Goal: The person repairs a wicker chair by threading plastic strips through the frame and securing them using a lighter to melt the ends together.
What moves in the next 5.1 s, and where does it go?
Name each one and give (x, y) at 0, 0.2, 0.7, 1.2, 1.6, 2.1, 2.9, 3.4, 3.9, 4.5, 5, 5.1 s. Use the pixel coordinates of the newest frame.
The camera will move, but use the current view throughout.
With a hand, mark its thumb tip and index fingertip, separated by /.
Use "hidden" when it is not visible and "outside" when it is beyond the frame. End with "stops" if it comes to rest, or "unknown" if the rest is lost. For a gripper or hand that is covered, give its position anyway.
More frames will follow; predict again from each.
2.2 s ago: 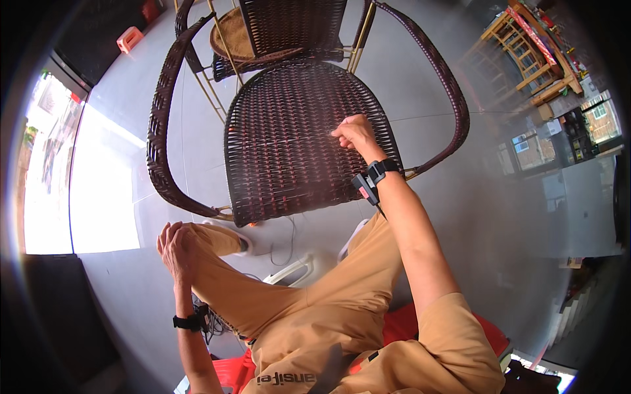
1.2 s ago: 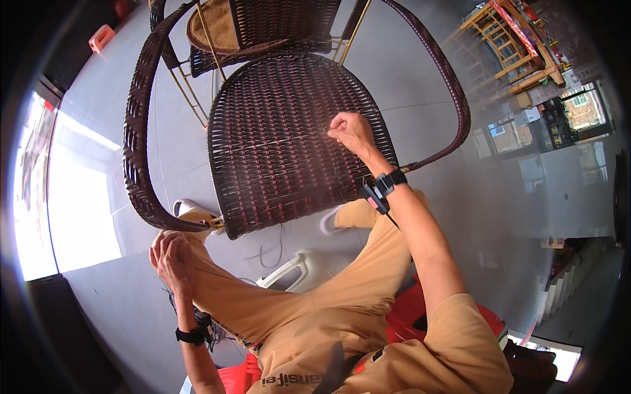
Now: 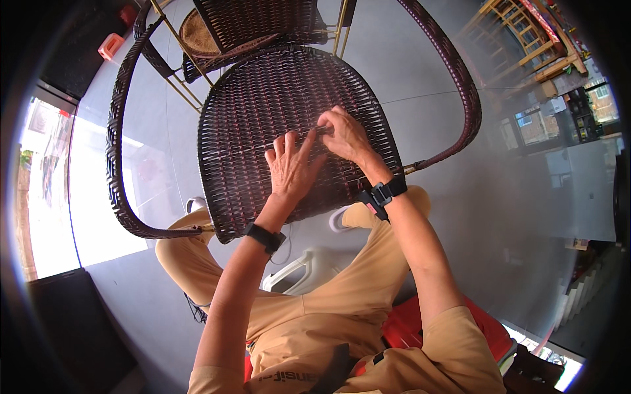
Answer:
left hand: (321, 159)/(312, 130) (322, 157)/(313, 131) (327, 156)/(317, 127) (324, 155)/(306, 122) (327, 155)/(312, 123) (294, 203)/(269, 169) unknown
right hand: (326, 135)/(324, 123) (329, 132)/(323, 123) (326, 133)/(321, 126) (330, 133)/(320, 119) (327, 133)/(318, 122) (302, 137)/(312, 104) (258, 130)/(274, 96) (261, 158)/(276, 121) (273, 189)/(281, 152) (334, 209)/(338, 149) (319, 160)/(331, 118) (316, 152)/(329, 114)

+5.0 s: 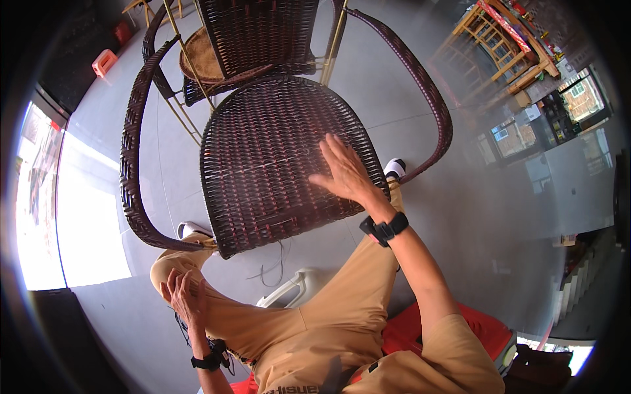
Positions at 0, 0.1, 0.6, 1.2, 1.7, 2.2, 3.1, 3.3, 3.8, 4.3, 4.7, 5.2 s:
left hand: (200, 281)/(191, 272) (202, 281)/(192, 273) (200, 281)/(192, 273) (198, 287)/(189, 277) (184, 289)/(155, 286) (183, 290)/(155, 285) (181, 291)/(155, 289) (181, 292)/(155, 289) (179, 290)/(153, 286) stops
right hand: (313, 179)/(323, 141) (310, 172)/(321, 138) (270, 169)/(278, 138) (303, 250)/(306, 253) (303, 266)/(300, 266) (294, 267)/(291, 258) (308, 278)/(309, 272) (309, 280)/(310, 275) (309, 283)/(311, 280) (294, 273)/(297, 272) (318, 220)/(303, 201) (339, 158)/(333, 141)

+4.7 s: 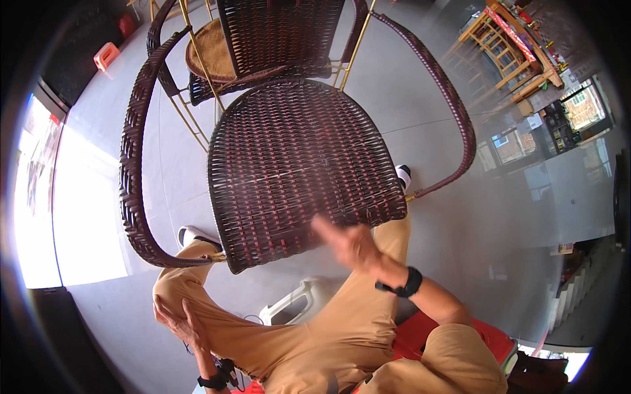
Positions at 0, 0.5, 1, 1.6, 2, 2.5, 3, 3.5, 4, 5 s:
short dark plastic strip scraps: hidden (307, 199) (265, 151) (264, 128) (245, 160) (273, 331) outside hidden hidden hidden
left hand: (182, 301)/(154, 295) (184, 300)/(156, 293) (185, 301)/(157, 294) (185, 302)/(157, 296) (188, 302)/(159, 297) (276, 335)/(273, 327) outside (202, 354)/(199, 354) (216, 314)/(213, 307) unknown
right hand: (333, 236)/(318, 216) (356, 169)/(350, 151) (322, 176)/(301, 158) (304, 144)/(288, 133) (289, 179)/(284, 164) (276, 327)/(274, 326) (274, 286)/(266, 279) (279, 307)/(272, 303) (277, 308)/(273, 305) (283, 306)/(280, 302)

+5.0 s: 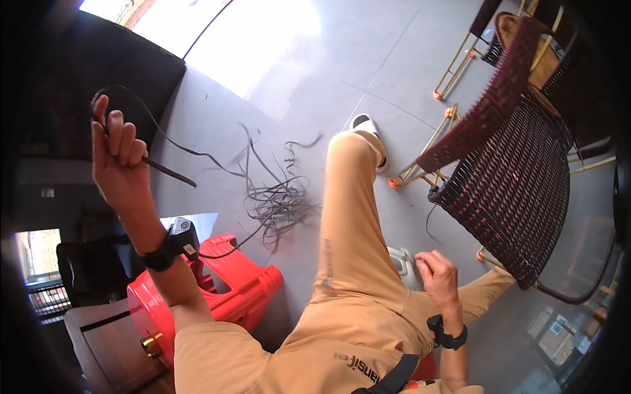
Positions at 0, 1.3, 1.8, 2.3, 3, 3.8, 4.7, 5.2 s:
long dark plastic strip: (158, 126) (142, 218) (445, 278) (261, 196) (265, 263) (184, 221) (293, 242) (293, 242)

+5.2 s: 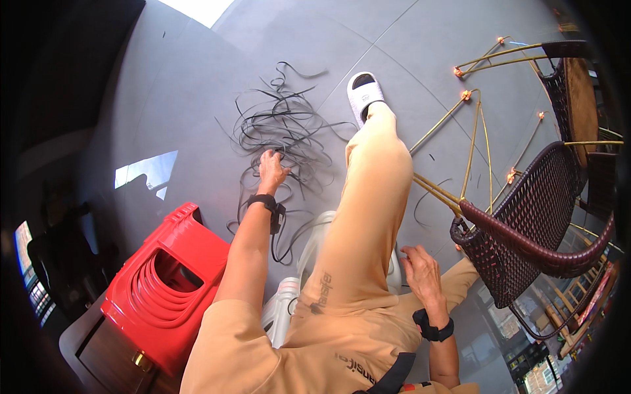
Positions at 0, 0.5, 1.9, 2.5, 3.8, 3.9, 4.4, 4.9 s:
long dark plastic strip: hidden (190, 153) (314, 354) (340, 386) (230, 205) (237, 208) hidden hidden
left hand: (287, 168)/(279, 155) (148, 163)/(160, 173) (36, 177)/(46, 171) unknown
right hand: (405, 259)/(405, 251) (418, 259)/(418, 251) (548, 306)/(541, 305) (544, 321)/(542, 312) (372, 302)/(364, 294) (395, 292)/(390, 284) (405, 283)/(402, 275) (400, 276)/(397, 269)

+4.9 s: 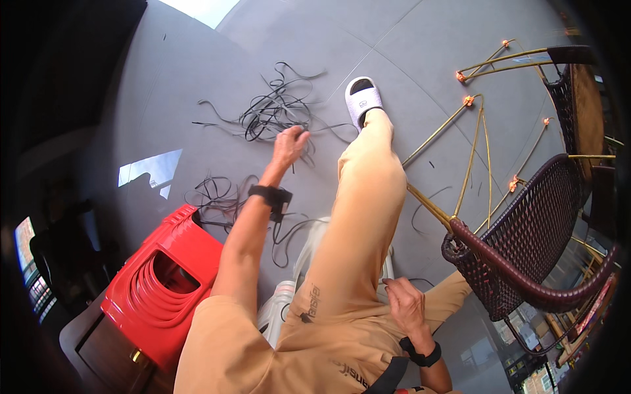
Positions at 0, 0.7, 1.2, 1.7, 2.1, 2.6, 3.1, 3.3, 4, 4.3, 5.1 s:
long dark plastic strip: hidden (115, 338) (453, 360) (520, 337) (506, 264) (491, 252) (496, 261) (479, 315) (469, 299) (453, 300) (438, 320)
right hand: (392, 288)/(388, 281) (403, 303)/(403, 298) (497, 355)/(489, 355) unknown

